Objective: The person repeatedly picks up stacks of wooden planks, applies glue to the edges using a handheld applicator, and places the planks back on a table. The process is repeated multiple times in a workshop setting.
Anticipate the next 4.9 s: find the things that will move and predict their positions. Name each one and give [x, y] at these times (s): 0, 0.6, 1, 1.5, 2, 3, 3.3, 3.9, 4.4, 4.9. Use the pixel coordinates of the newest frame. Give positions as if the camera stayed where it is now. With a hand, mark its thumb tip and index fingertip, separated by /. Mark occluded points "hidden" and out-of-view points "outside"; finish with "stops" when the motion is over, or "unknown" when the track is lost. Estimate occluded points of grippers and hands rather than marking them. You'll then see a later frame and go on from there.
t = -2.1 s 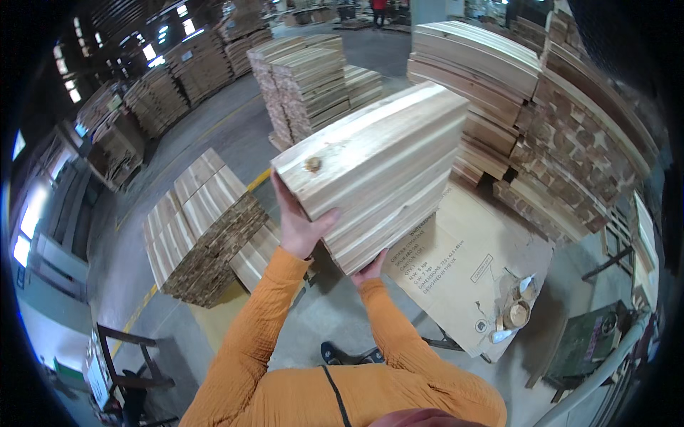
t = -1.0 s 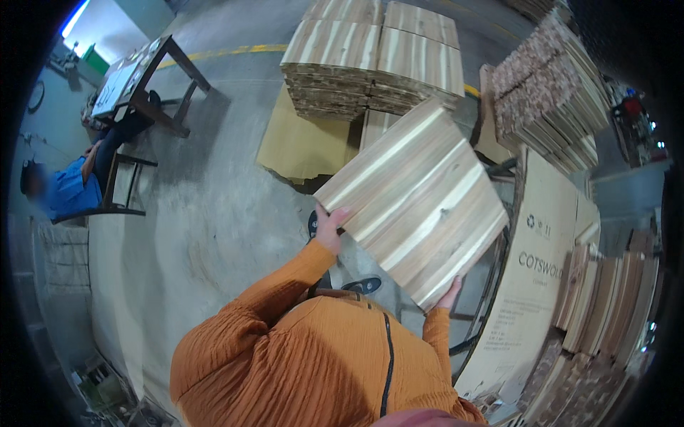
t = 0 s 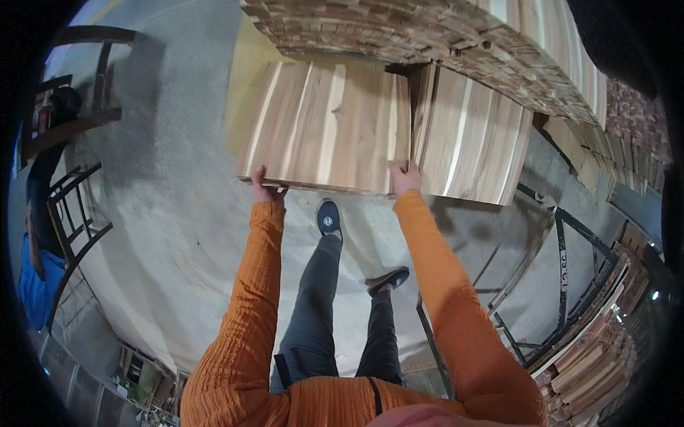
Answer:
stack of striped wooden panels: [329, 126] [335, 137] [349, 120] stops
left hand: [259, 167]/[267, 163] [277, 180]/[284, 190] [295, 174]/[292, 176] [357, 277]/[345, 258] [444, 321]/[439, 298] [622, 353]/[624, 349] unknown
right hand: [393, 159]/[401, 160] [379, 184]/[364, 192] [383, 181]/[373, 183] [408, 310]/[411, 312] [446, 350]/[442, 349] [570, 396]/[570, 394] [586, 400]/[586, 400] [588, 404]/[584, 407] [581, 415]/[582, 411] [584, 417]/[590, 404]

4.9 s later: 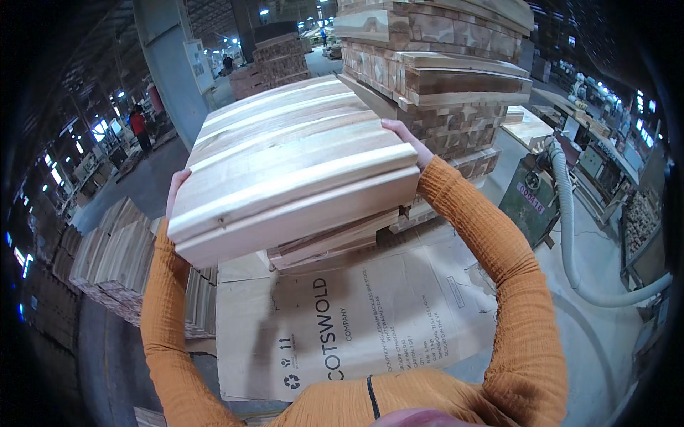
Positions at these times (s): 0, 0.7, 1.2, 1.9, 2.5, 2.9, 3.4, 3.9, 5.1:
stack of striped wooden panels: [294, 187] [321, 258] [368, 335] [375, 338] [405, 338] [382, 326] [343, 307] [365, 311] [386, 354]
left hand: [186, 167]/[215, 167] [240, 314]/[257, 294] [238, 419]/[223, 372] outside/[279, 422] [373, 411]/[308, 416] [326, 420]/[266, 405] [280, 408]/[239, 388] [305, 418]/[256, 406] [359, 409]/[281, 407]
right hand: [384, 120]/[358, 135] [409, 239]/[394, 234] [476, 272]/[459, 256] [454, 261]/[439, 255] [523, 283]/[518, 282] [522, 268]/[520, 265] [501, 280]/[502, 272] [502, 278]/[499, 272] [343, 324]/[331, 313]

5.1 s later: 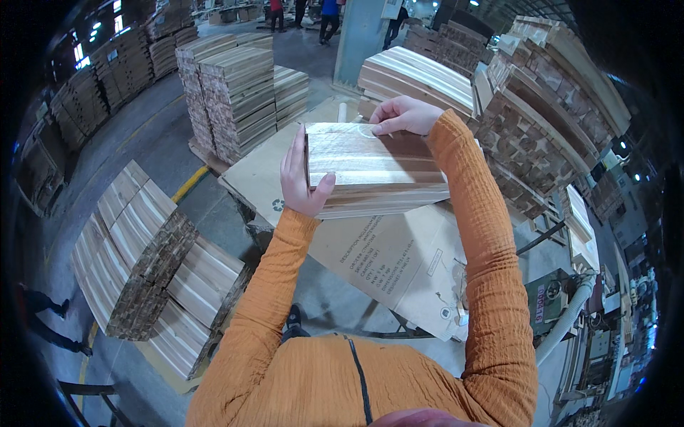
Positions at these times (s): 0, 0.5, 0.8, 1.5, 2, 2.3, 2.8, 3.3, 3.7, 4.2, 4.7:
stack of striped wooden panels: [379, 169] [381, 168] [382, 168] [381, 167] [383, 169] [381, 170] [380, 170] [385, 159] [390, 163] [395, 170] [399, 187]
small white glue bottle with nozzle: [467, 318] [467, 318] [467, 318] [467, 318] [467, 318] [467, 318] [467, 318] [467, 318] [465, 318] [469, 319] [517, 266]
left hand: [334, 173]/[301, 128] [333, 173]/[302, 129] [335, 178]/[301, 132] [334, 177]/[300, 131] [336, 181]/[302, 134] [336, 184]/[302, 136] [337, 178]/[301, 133] [311, 137]/[295, 107] [308, 136]/[297, 107] [319, 166]/[295, 125] [332, 203]/[302, 151]
right hand: [375, 132]/[373, 128] [371, 126]/[372, 128] [369, 134]/[373, 132] [367, 129]/[374, 131] [368, 133]/[382, 134] [368, 140]/[384, 137] [383, 119]/[386, 128] [525, 228]/[524, 231] [471, 319]/[475, 324] [461, 319]/[467, 324] [512, 267]/[511, 265]

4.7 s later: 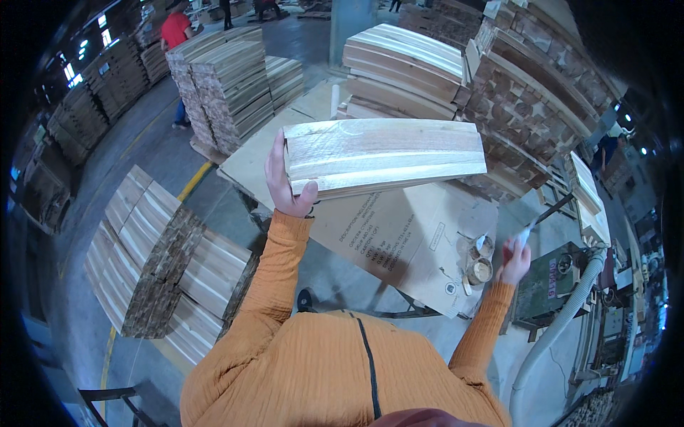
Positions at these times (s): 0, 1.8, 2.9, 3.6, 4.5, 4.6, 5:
stack of striped wooden panels: [383, 157] [365, 129] stops
small white glue bottle with nozzle: [523, 238] [379, 73] [382, 73] [386, 72] [391, 75] stops
left hand: [314, 179]/[283, 132] [303, 120]/[281, 93] stops
right hand: [519, 239]/[518, 238] [380, 65]/[383, 74] [382, 65]/[383, 74] [386, 64]/[389, 75] [392, 67]/[396, 76] stops

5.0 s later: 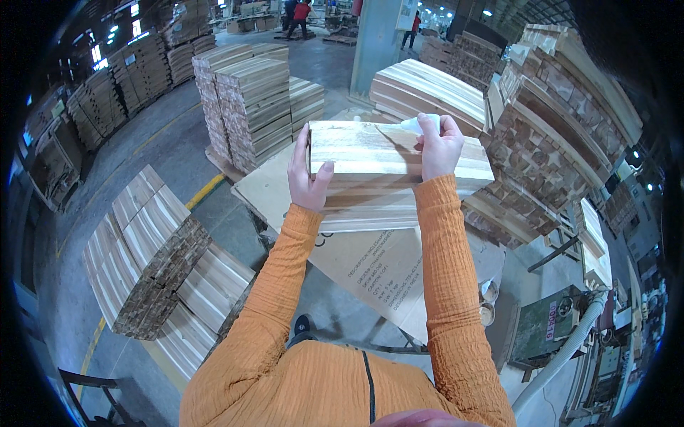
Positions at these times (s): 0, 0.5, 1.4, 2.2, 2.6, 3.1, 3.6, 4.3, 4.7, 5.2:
small white glue bottle with nozzle: [422, 125] [422, 126] [421, 124] [420, 122] [419, 125] [425, 115] [428, 101] [430, 104] [435, 108] [435, 109]
left hand: [331, 161]/[307, 126] [331, 162]/[307, 127] [332, 160]/[307, 126] [332, 160]/[307, 125] [331, 159]/[307, 126] [330, 156]/[308, 124] [318, 142]/[306, 117] [305, 152]/[305, 121] [323, 154]/[310, 123] [319, 147]/[306, 118]
right hand: [422, 114]/[424, 123] [423, 114]/[424, 125] [422, 113]/[424, 126] [421, 112]/[422, 121] [420, 114]/[422, 123] [431, 109]/[431, 117] [423, 101]/[429, 98] [422, 105]/[429, 100] [428, 110]/[433, 104] [432, 110]/[433, 107]

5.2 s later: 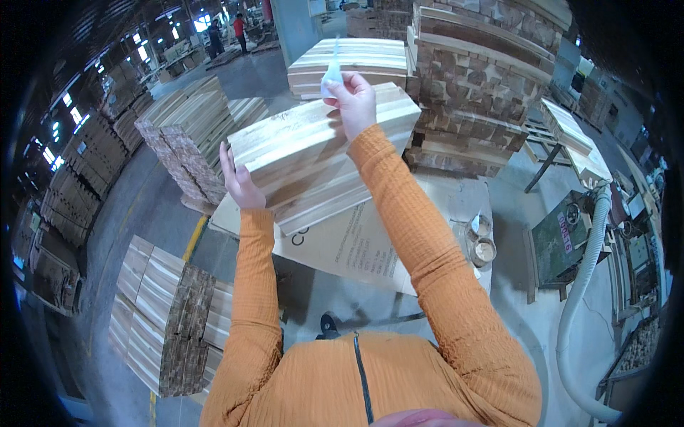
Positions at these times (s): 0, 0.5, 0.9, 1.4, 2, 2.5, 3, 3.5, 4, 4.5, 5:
stack of striped wooden panels: [318, 156] [318, 151] [310, 156] [306, 160] [296, 168] [293, 167] [302, 166] [330, 177] [299, 180] [305, 242] [299, 242]
small white glue bottle with nozzle: [332, 79] [475, 254] [486, 277] [487, 267] hidden hidden hidden hidden hidden hidden hidden
left hand: [241, 163]/[227, 142] [228, 141]/[223, 127] [214, 138]/[213, 127] [246, 125]/[233, 122] [251, 131]/[231, 126] [279, 143]/[236, 121] [288, 153]/[238, 123] [320, 158]/[239, 149] [240, 164]/[209, 186] [252, 291]/[261, 290] [260, 294]/[267, 300]
right hand: [328, 81]/[331, 78] [469, 254]/[473, 252] [482, 274]/[488, 274] [481, 264]/[488, 264] [442, 250]/[446, 249] [351, 224]/[345, 233] [351, 222]/[340, 231] [341, 246]/[346, 253] [367, 206]/[371, 200] [368, 207]/[373, 206] [359, 205]/[354, 214]

